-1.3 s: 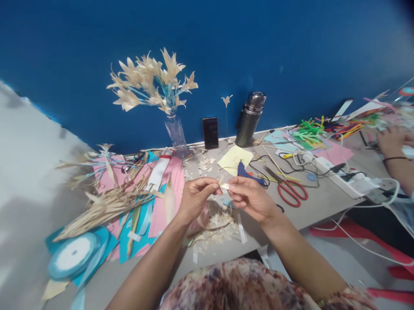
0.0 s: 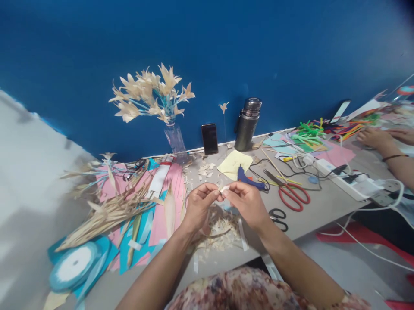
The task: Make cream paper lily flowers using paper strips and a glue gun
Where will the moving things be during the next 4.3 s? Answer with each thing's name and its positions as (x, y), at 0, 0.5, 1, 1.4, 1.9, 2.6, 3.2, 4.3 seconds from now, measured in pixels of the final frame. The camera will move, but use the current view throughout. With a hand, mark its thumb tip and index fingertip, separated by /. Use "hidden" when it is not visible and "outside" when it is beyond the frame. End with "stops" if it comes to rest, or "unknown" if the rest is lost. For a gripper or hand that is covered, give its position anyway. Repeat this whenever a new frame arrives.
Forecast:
partly made cream paper lily: (223, 190) (217, 187) (213, 185) (212, 183) (215, 187) (215, 184) (196, 176) (181, 183)
left hand: (221, 191)/(218, 193) (217, 189)/(214, 192) (214, 187)/(211, 194) (214, 185)/(211, 190) (216, 188)/(215, 192) (214, 187)/(211, 188) (196, 180)/(193, 182) (181, 186)/(180, 190)
right hand: (223, 191)/(223, 196) (222, 192)/(221, 195) (219, 191)/(219, 196) (225, 183)/(226, 182) (223, 184)/(217, 186) (231, 183)/(228, 185) (240, 184)/(238, 187) (207, 169)/(207, 171)

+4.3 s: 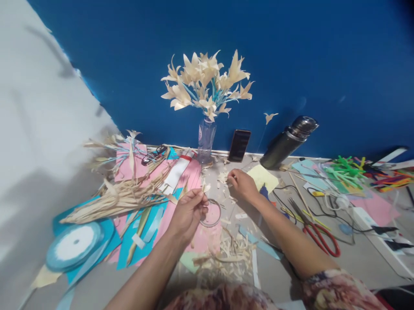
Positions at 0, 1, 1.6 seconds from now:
partly made cream paper lily: (206, 189) (226, 205) (242, 245)
small cream paper petal: (227, 179) (237, 203) (244, 233)
left hand: (207, 193)/(202, 196) (226, 213)/(222, 211) (245, 250)/(241, 250)
right hand: (229, 177)/(228, 178) (241, 199)/(235, 200) (256, 230)/(246, 231)

